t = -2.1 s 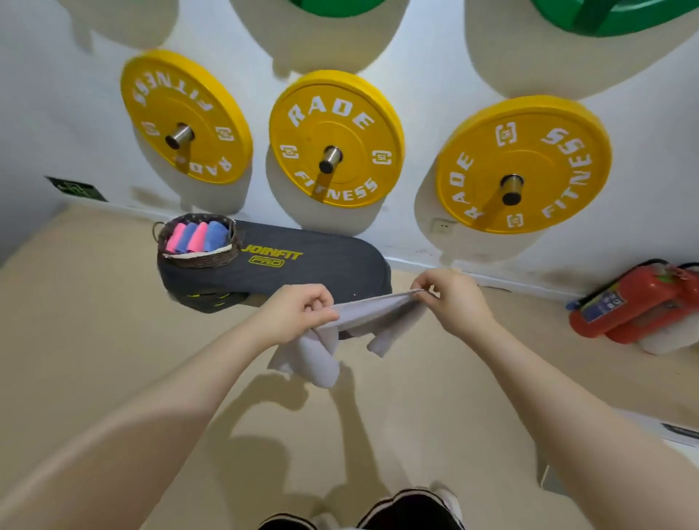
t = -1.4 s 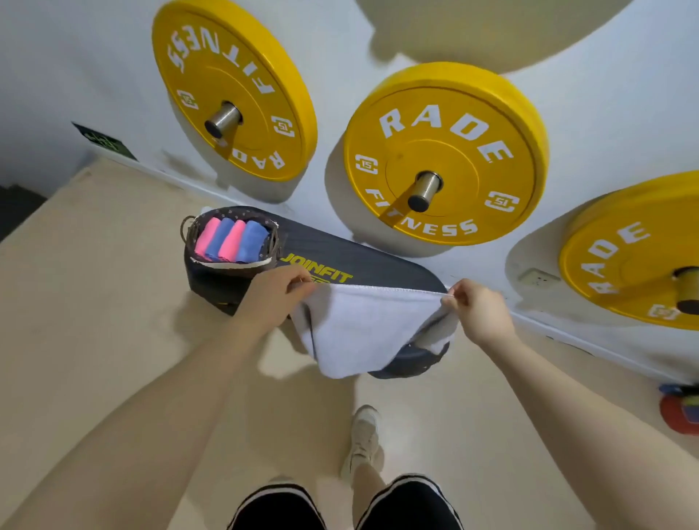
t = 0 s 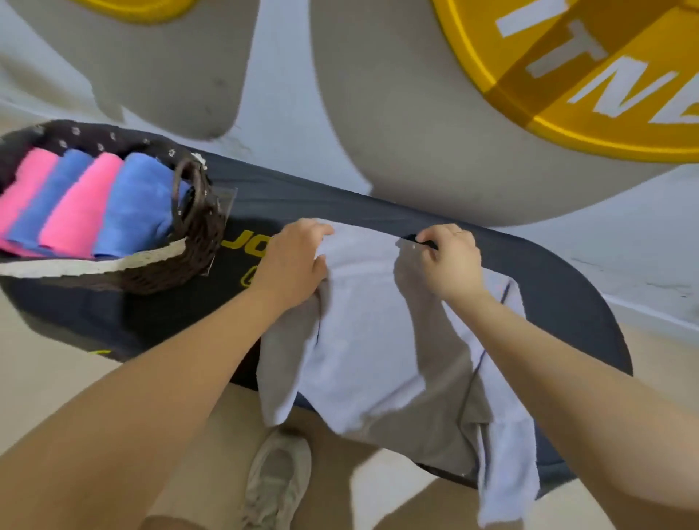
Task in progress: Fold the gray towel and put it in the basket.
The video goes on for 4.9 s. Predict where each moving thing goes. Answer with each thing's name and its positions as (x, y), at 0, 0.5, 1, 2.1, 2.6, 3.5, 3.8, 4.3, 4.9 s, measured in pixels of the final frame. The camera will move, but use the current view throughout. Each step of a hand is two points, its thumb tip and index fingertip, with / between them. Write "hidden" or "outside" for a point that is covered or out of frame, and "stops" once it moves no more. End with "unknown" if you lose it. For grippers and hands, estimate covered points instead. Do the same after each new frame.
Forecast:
gray towel: (393, 350) (387, 368) (382, 372) (353, 348) (356, 324) (378, 329) (381, 334) (391, 342) (422, 373)
left hand: (322, 251)/(327, 226) (283, 337)/(267, 335) (232, 306)/(218, 307) (209, 341)/(216, 322) (418, 333)/(446, 304) (503, 352)/(491, 276) (492, 367)/(495, 280) (551, 392)/(555, 333) (617, 478)/(590, 444)
right hand: (430, 244)/(421, 236) (296, 273)/(286, 256) (309, 292)/(316, 284) (342, 248)/(320, 212) (519, 334)/(516, 325) (602, 328)/(594, 326) (626, 308)/(608, 291) (603, 431)/(620, 443) (618, 486)/(587, 447)

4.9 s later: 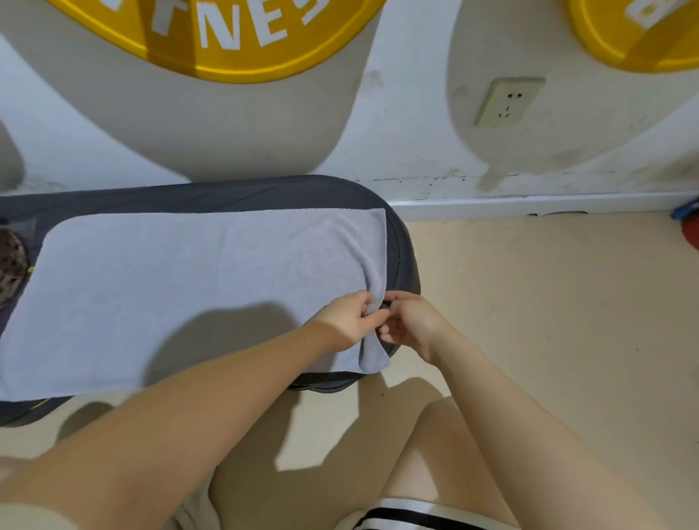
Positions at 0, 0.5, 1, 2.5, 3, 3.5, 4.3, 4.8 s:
gray towel: (208, 297) (193, 295) (140, 298) (115, 313) (94, 307) (131, 306) (169, 260) (159, 256)
left hand: (384, 313)/(376, 302) (332, 312)/(344, 304) (188, 295)/(193, 304) outside (19, 244)/(22, 217) (33, 211)/(46, 212) (92, 190)/(82, 160) (78, 295)/(52, 270)
right hand: (387, 319)/(367, 303) (364, 243)/(360, 241) (246, 191)/(237, 167) (61, 223)/(88, 206) (57, 229)/(44, 223) (174, 213)/(188, 200) (219, 179)/(233, 159) (212, 268)/(222, 236)

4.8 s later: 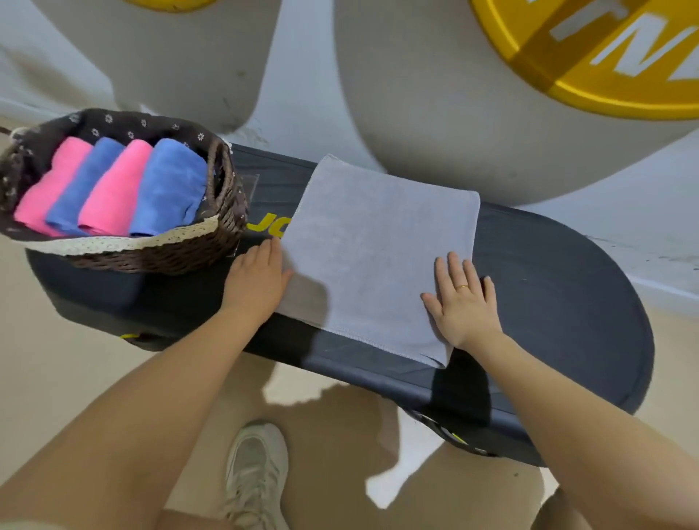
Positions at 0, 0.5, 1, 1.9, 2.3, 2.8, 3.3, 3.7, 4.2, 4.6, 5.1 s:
gray towel: (374, 257) (375, 256) (373, 265) (373, 261) (373, 265) (387, 287) (390, 264) (390, 262) stops
left hand: (289, 269)/(271, 235) (269, 274)/(253, 277) (241, 278)/(247, 278) (262, 285)/(275, 279) (262, 297)/(264, 305) (291, 257)/(282, 270) (325, 194)/(308, 209) (327, 190)/(315, 209) (328, 196)/(322, 183) (372, 257)/(360, 228) (385, 282)/(369, 219)
right hand: (425, 289)/(439, 255) (409, 352)/(430, 335) (437, 373)/(421, 360) (444, 363)/(426, 349) (440, 350)/(432, 344) (471, 300)/(462, 307) (481, 241)/(484, 262) (480, 246)/(483, 251) (491, 237)/(499, 233) (382, 254)/(398, 224) (456, 277)/(488, 257)

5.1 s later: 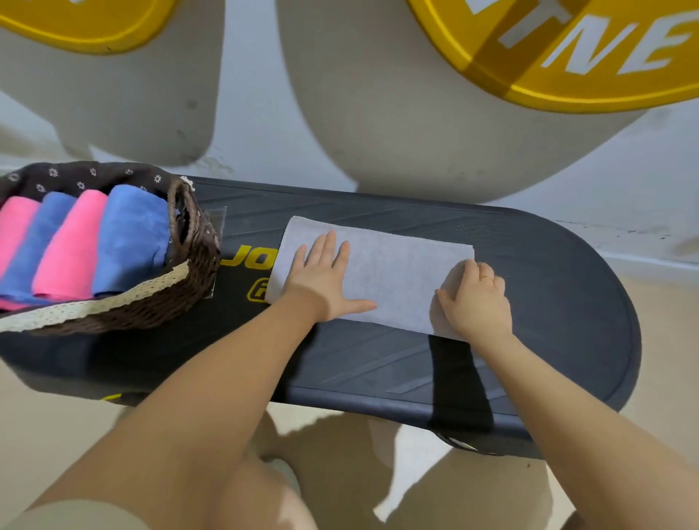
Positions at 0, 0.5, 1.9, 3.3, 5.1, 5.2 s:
gray towel: (377, 275) (372, 275) (323, 267) (297, 255) (126, 240) (141, 240)
left hand: (372, 300)/(346, 237) (409, 304)/(380, 242) (321, 276)/(302, 226) (282, 261)/(285, 235) (123, 242)/(93, 207) (138, 242)/(117, 226)
right hand: (442, 285)/(470, 259) (437, 280)/(444, 288) (330, 247)/(345, 214) (276, 233)/(298, 208) (120, 199)/(81, 193) (143, 211)/(102, 194)

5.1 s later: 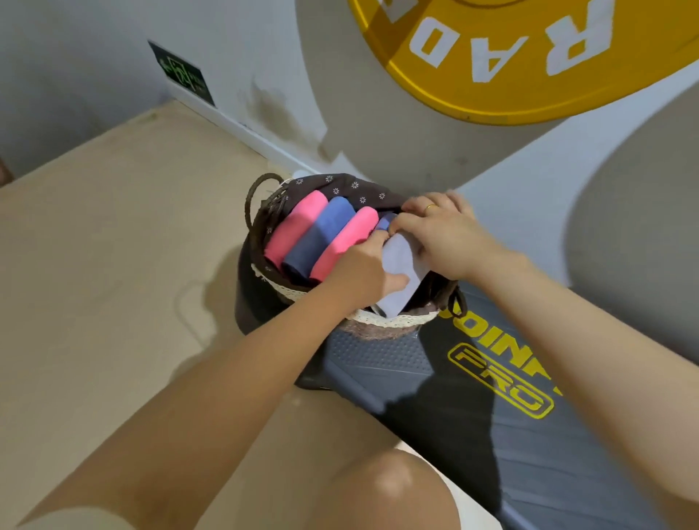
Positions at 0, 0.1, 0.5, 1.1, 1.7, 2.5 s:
gray towel: (402, 271) (407, 272) (407, 279) (415, 276) (405, 270) (402, 261)
left hand: (406, 275)/(388, 233) (412, 278)/(391, 252) (412, 291)/(385, 261) (395, 286)/(386, 240) (388, 254)/(373, 239) (381, 271)/(375, 250)
right hand: (420, 239)/(388, 220) (423, 252)/(393, 222) (417, 267)/(395, 245) (412, 243)/(409, 226) (396, 260)/(412, 247) (389, 249)/(404, 236)

